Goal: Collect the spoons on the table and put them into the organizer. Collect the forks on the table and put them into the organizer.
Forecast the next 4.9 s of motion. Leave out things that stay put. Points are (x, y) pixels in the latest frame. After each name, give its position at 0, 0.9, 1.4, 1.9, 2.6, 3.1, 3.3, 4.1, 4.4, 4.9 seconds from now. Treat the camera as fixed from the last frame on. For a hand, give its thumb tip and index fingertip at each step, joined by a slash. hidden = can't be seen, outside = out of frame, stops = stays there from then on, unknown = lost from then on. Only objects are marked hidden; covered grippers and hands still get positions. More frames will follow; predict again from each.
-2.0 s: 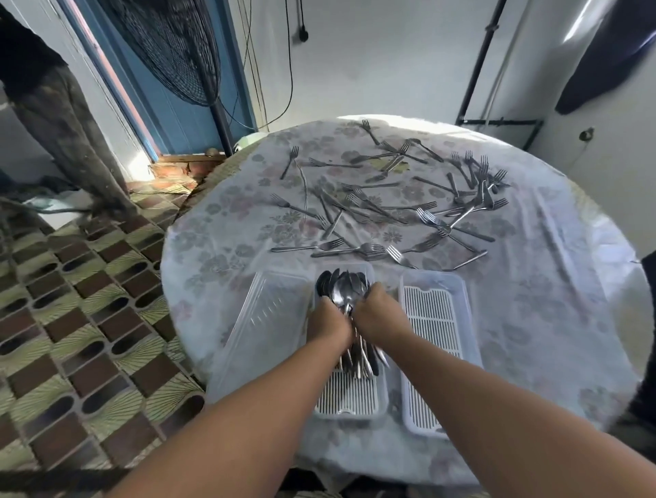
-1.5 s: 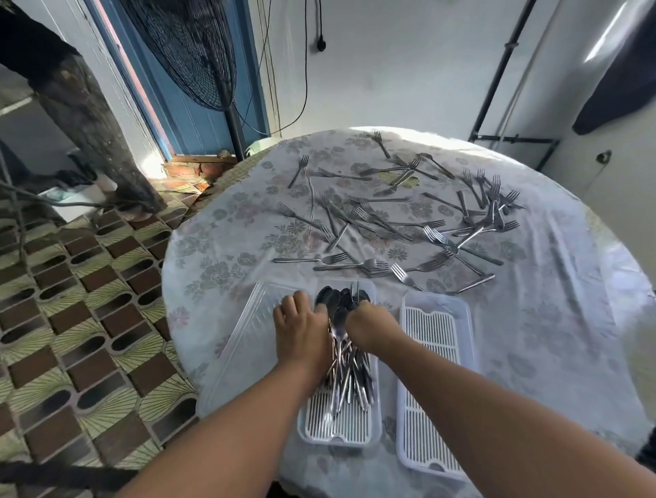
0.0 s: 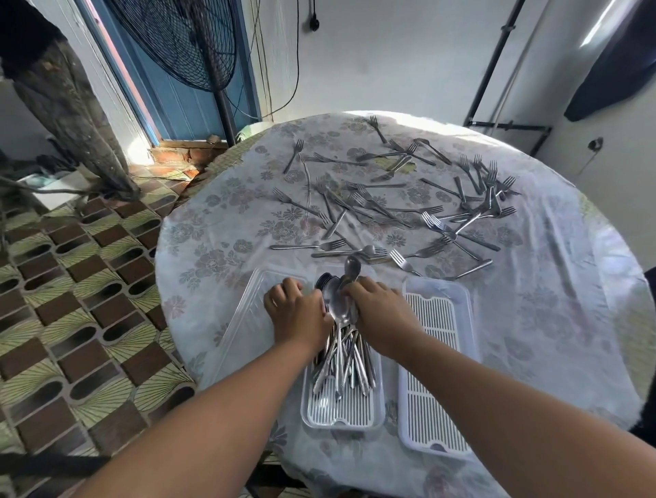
metal fork: (468, 271) (468, 271) (468, 271) (468, 271) (468, 271) (468, 271) (468, 271) (468, 271) (468, 271) (454, 279)
left hand: (328, 311)/(320, 309) (350, 331)/(339, 303) (344, 324)/(333, 293) (340, 314)/(340, 294) (344, 301)/(323, 291) (344, 298)/(320, 294) (335, 295)/(320, 288) (427, 266)/(418, 267) (460, 266)/(453, 267) (429, 265)/(416, 265)
right hand: (354, 310)/(344, 292) (360, 307)/(369, 290) (361, 287)/(365, 282) (352, 274)/(360, 267) (363, 302)/(362, 291) (353, 277)/(360, 269) (353, 283)/(364, 273) (438, 266)/(441, 263) (482, 280)/(475, 267) (467, 277)/(464, 272)

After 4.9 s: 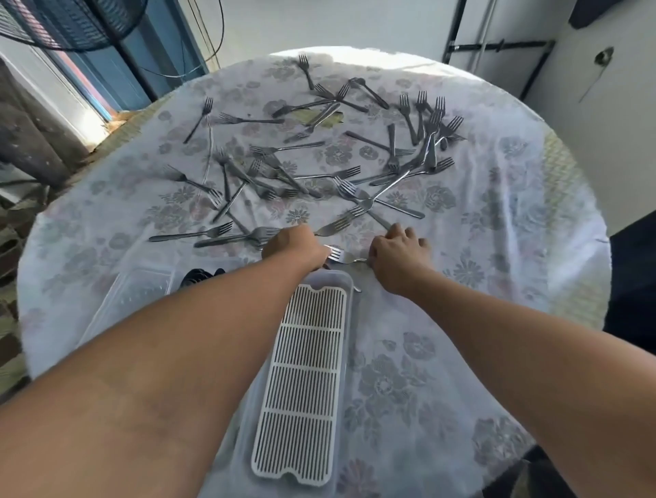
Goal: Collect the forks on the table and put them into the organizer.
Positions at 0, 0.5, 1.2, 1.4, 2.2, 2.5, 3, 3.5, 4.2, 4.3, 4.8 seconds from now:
metal fork: (306, 245) (321, 245) (260, 192) (244, 183) (213, 200) (201, 211) (197, 212) (191, 190) (167, 183) (170, 181) (203, 176)
metal fork: (361, 260) (367, 234) (334, 204) (325, 220) (291, 213) (292, 212) (311, 222) (277, 203) (250, 220) (251, 222) (283, 224)
metal fork: (192, 234) (192, 234) (192, 234) (192, 234) (200, 231) (203, 230) (199, 218) (195, 191) (173, 189) (176, 189) (209, 180)
metal fork: (330, 229) (330, 229) (330, 229) (330, 229) (330, 229) (330, 229) (297, 241) (274, 203) (246, 219) (248, 222) hidden
metal fork: hidden hidden hidden hidden (229, 225) (229, 225) (229, 225) (229, 225) (229, 225) (230, 220) (248, 231)
left hand: (324, 247)/(309, 248) (322, 253)/(308, 242) (265, 189)/(259, 190) (241, 197)/(239, 201) (201, 216)/(202, 202) (205, 237)/(190, 226) (189, 220)/(185, 219) (188, 199)/(190, 205) (167, 199)/(176, 200) (169, 197)/(178, 197) (200, 193)/(217, 191)
right hand: (374, 257)/(376, 249) (366, 243)/(374, 242) (328, 217)/(333, 217) (296, 230)/(305, 227) (287, 232)/(307, 220) (287, 238)/(307, 228) (285, 235)/(321, 228) (272, 222)/(281, 232) (252, 232)/(261, 235) (251, 230)/(262, 230) (284, 240)/(277, 249)

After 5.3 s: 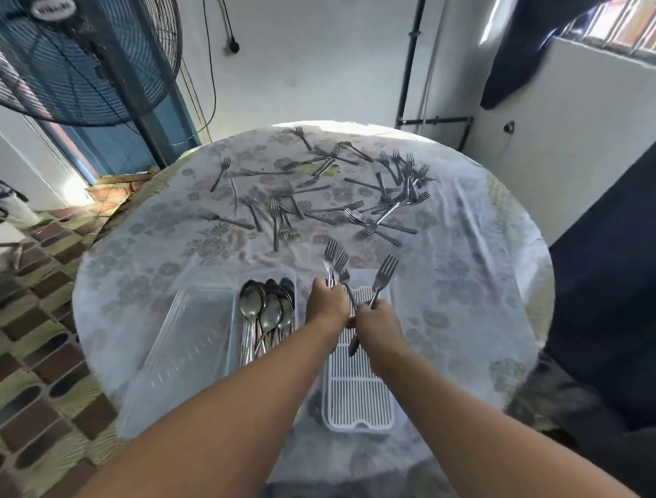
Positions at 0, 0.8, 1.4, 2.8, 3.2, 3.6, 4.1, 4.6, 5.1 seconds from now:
metal fork: (330, 272) (341, 311) hidden hidden hidden hidden hidden hidden hidden
metal fork: (372, 301) (359, 320) hidden hidden hidden hidden hidden hidden hidden
left hand: (333, 288)/(334, 286) (346, 301)/(347, 296) (344, 313)/(330, 305) (347, 299)/(341, 305) (336, 305)/(338, 304) (352, 312)/(346, 305) (337, 295)/(335, 293) (348, 306)/(337, 299) (345, 297)/(342, 288)
right hand: (363, 307)/(357, 313) (364, 326)/(354, 333) (356, 319)/(357, 304) (361, 322)/(361, 309) (353, 315)/(362, 313) (355, 309)/(366, 313) (355, 301)/(358, 315) (369, 318)/(371, 301) (349, 302)/(356, 301)

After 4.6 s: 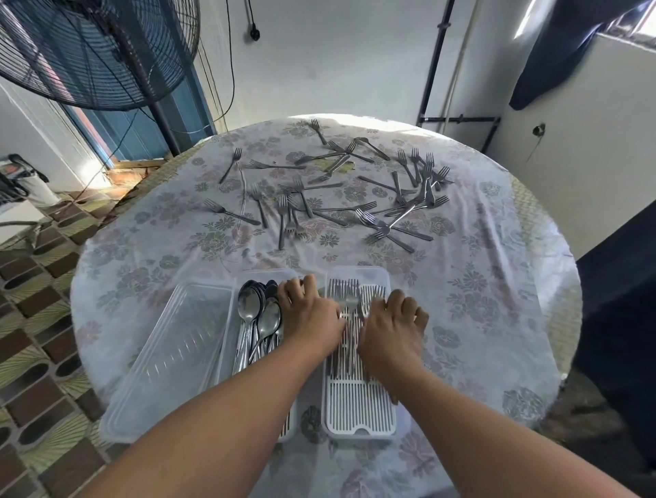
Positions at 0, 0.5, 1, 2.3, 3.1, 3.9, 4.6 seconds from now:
left hand: (350, 316)/(340, 306) (348, 307)/(346, 296) (373, 329)/(354, 311) (362, 336)/(355, 299) (360, 326)/(340, 291) (352, 319)/(350, 312) (355, 287)/(349, 278)
right hand: (373, 331)/(376, 312) (352, 312)/(360, 311) (372, 322)/(383, 317) (375, 319)/(376, 299) (361, 316)/(366, 298) (361, 318)/(370, 300) (363, 303)/(369, 280)

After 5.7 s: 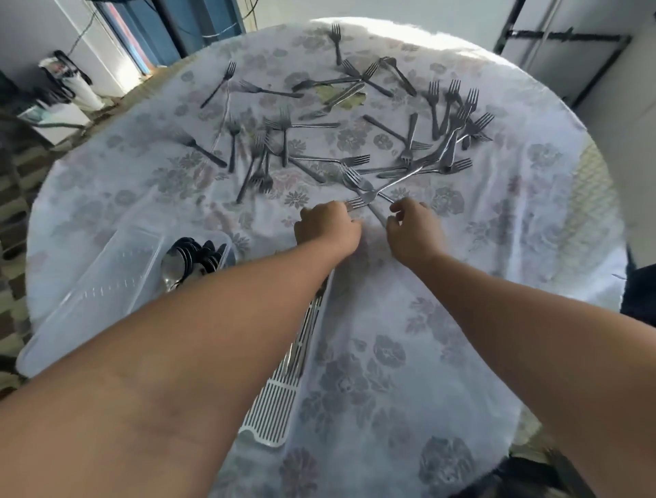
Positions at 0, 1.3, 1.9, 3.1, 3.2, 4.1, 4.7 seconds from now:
metal fork: (395, 182) (349, 214) (318, 187) (258, 170) (257, 172) (237, 173) (278, 236)
metal fork: (373, 208) (373, 208) (369, 197) (273, 173) (276, 172) (322, 157) (344, 199)
metal fork: (385, 197) (403, 189) (362, 194) (272, 165) (273, 160) (325, 131) (346, 174)
left hand: (357, 218)/(342, 226) (348, 227)/(340, 223) (285, 211)/(292, 188) (229, 195)/(232, 191) (231, 192)/(231, 187) (216, 183)/(232, 195) (260, 254)/(267, 265)
right hand: (393, 218)/(392, 210) (385, 210)/(391, 181) (382, 202)/(392, 203) (263, 191)/(274, 200) (265, 189)/(275, 200) (313, 152)/(309, 167) (320, 203)/(332, 217)

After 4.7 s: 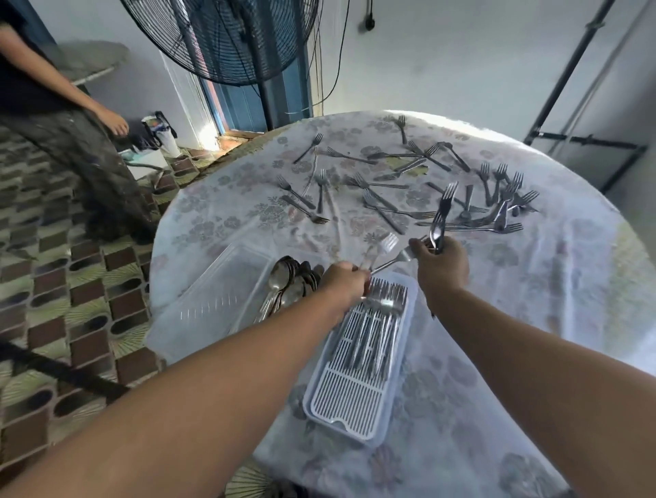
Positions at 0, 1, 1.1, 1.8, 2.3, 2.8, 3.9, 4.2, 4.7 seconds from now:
metal fork: (371, 262) (358, 307) hidden hidden hidden hidden hidden hidden hidden
metal fork: (437, 236) (392, 283) (394, 283) (378, 307) (372, 306) (360, 297) hidden hidden hidden
metal fork: (442, 218) (385, 271) (388, 269) (380, 294) (373, 287) (362, 281) hidden hidden hidden
left hand: (366, 270)/(367, 280) (358, 319)/(347, 301) (359, 309)/(347, 295) (346, 314)/(345, 316) (347, 325)/(348, 324) (356, 308)/(355, 303) (357, 325)/(362, 314) (368, 312)/(364, 311) (370, 324)/(369, 293)
right hand: (416, 237)/(422, 250) (392, 288)/(395, 290) (395, 292)/(396, 289) (379, 318)/(381, 315) (378, 308)/(371, 318) (368, 304)/(361, 315) (374, 324)/(381, 299) (364, 333)/(384, 296) (379, 322)/(394, 297)

